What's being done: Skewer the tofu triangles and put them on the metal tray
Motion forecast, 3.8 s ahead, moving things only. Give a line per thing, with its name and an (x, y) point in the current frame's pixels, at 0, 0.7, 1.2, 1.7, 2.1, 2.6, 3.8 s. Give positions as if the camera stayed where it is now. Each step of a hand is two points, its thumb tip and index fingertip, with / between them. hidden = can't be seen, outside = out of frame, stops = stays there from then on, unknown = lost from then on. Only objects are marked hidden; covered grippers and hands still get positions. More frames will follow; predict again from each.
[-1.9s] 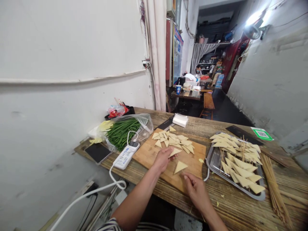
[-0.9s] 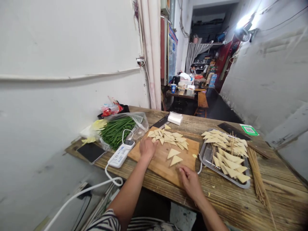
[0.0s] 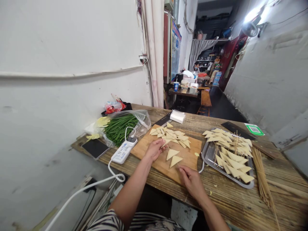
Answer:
tofu triangle: (166, 142) (165, 141) (168, 143) (172, 146) (170, 147) (171, 147) (172, 144)
left hand: (166, 141)/(166, 141) (164, 139)/(165, 140) (168, 141)/(168, 142) (172, 144)/(173, 145) (170, 144)/(172, 148) (171, 144)/(172, 145) (178, 152)/(177, 149)

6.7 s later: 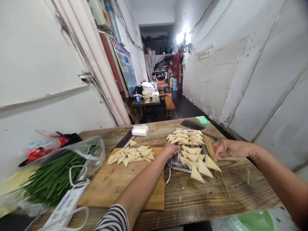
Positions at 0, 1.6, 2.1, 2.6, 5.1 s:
left hand: (179, 146)/(179, 150) (174, 143)/(176, 143) (150, 155)/(154, 150) (132, 178)/(135, 171) (129, 171)/(130, 165)
right hand: (217, 159)/(217, 162) (195, 145)/(196, 150) (184, 137)/(181, 138) (214, 159)/(220, 164) (160, 227)/(155, 215)

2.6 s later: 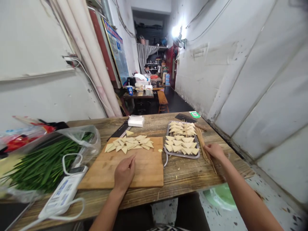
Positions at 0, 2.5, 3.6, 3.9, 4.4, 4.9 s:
bamboo skewer: hidden (160, 186) (148, 173) stops
tofu triangle: hidden (131, 156) (136, 154) (136, 155) (138, 155) (139, 155)
left hand: (134, 162)/(136, 156) (132, 155)/(132, 151) (134, 153)/(136, 153) (134, 153)/(136, 154) (136, 154)/(137, 155) (138, 155)/(139, 155)
right hand: (204, 146)/(208, 149) (163, 195)/(157, 188) (164, 197)/(158, 183) (164, 197)/(157, 183) (165, 197)/(158, 183) (163, 194)/(156, 182)

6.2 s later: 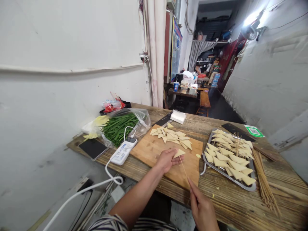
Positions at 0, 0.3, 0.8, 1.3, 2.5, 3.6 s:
bamboo skewer: (185, 173) (189, 170) (199, 178) (195, 172) (189, 173) (189, 172)
tofu triangle: (179, 153) (187, 159) (198, 171) (198, 183) (194, 183) (192, 180)
left hand: (178, 149)/(179, 151) (186, 154)/(188, 158) (189, 144)/(187, 141) (186, 147)/(184, 146) (179, 146)/(179, 146) (182, 148)/(181, 149)
right hand: (191, 192)/(188, 178) (192, 178)/(188, 169) (202, 186)/(199, 178) (204, 201)/(200, 189) (199, 202)/(195, 190) (198, 198)/(193, 186)

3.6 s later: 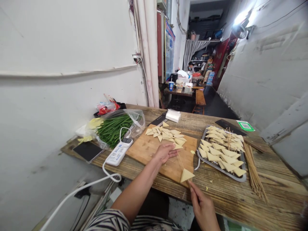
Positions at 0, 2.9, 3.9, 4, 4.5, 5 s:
bamboo skewer: (183, 167) (195, 168) (185, 169) stops
tofu triangle: (186, 175) (194, 166) (187, 176) stops
tofu triangle: (177, 147) (192, 157) (183, 167) stops
right hand: (191, 191)/(187, 181) (198, 180)/(195, 172) (192, 193)/(188, 182) (192, 193)/(188, 182) (192, 192)/(188, 181) (192, 190)/(188, 180)

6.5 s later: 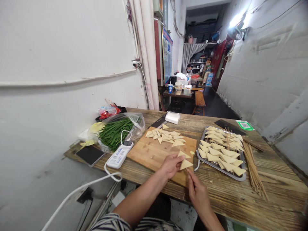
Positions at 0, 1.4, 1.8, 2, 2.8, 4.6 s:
tofu triangle: (186, 165) (187, 164) (184, 160) (184, 158) (181, 164) hidden
tofu triangle: (183, 155) (180, 149) (178, 151) (179, 151) (178, 155) hidden
left hand: (185, 156)/(185, 157) (188, 162)/(186, 163) (184, 157)/(182, 158) (183, 156)/(183, 156) (177, 147)/(176, 147) (173, 154)/(175, 153)
right hand: (190, 179)/(186, 170) (189, 178)/(186, 170) (189, 179)/(185, 172) (190, 181)/(186, 173) (190, 187)/(185, 177) (245, 152)/(249, 156)

